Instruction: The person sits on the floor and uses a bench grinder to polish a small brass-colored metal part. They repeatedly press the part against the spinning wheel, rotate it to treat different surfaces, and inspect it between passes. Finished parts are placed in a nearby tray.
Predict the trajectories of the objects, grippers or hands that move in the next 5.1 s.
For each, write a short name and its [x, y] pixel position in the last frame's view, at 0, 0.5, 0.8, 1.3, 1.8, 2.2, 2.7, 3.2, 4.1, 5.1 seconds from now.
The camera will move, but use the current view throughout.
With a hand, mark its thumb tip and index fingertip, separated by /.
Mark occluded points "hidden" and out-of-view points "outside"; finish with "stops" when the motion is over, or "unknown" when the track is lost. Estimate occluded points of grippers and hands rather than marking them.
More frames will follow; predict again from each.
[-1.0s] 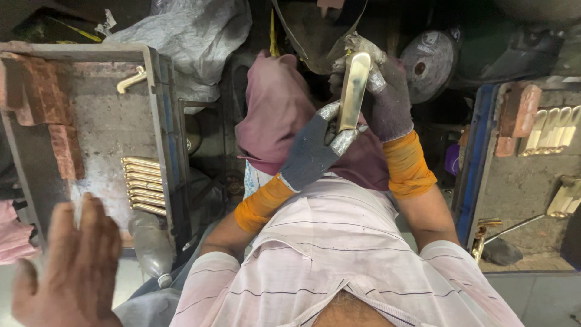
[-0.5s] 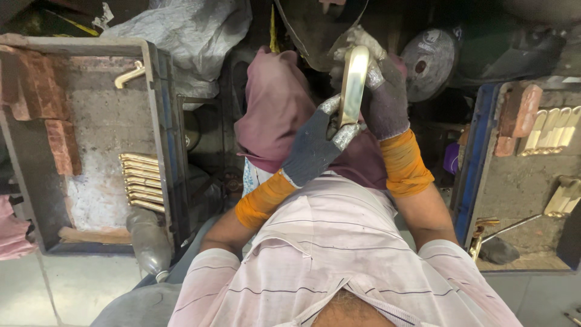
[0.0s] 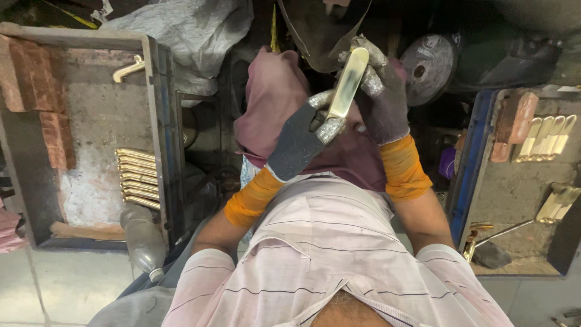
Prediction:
brass lever handle: [348, 84] [332, 43] [331, 36] [329, 28] [327, 27] [326, 29] [327, 31] [310, 79] [304, 104] [189, 55]
left hand: [334, 123]/[333, 96] [339, 57]/[334, 54] [338, 43]/[331, 44] [335, 33]/[331, 33] [330, 36]/[327, 40] [329, 32]/[328, 33] [328, 46]/[329, 42] [291, 92]/[302, 78] [286, 92]/[286, 73] [187, 181]/[183, 182]
right hand: [364, 70]/[357, 44] [344, 37]/[331, 24] [344, 31]/[333, 39] [344, 25]/[333, 34] [340, 24]/[330, 29] [334, 30]/[327, 32] [333, 25]/[328, 28] [345, 78]/[339, 56] [340, 116]/[347, 82] [348, 112]/[348, 92]

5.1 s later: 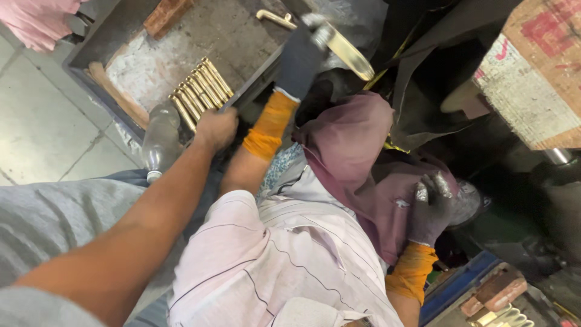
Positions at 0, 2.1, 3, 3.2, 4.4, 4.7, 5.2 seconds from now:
brass lever handle: [345, 52] [270, 22] [284, 19] [284, 19] hidden hidden hidden
brass lever handle: [275, 18] [275, 18] [275, 18] [275, 18] [260, 42] [257, 48] [217, 50]
left hand: [229, 128]/[225, 126] [242, 22]/[238, 25] [236, 140]/[237, 132] [221, 163]/[219, 162] [213, 183]/[211, 178] [208, 175]/[205, 164] [190, 122]/[206, 106]

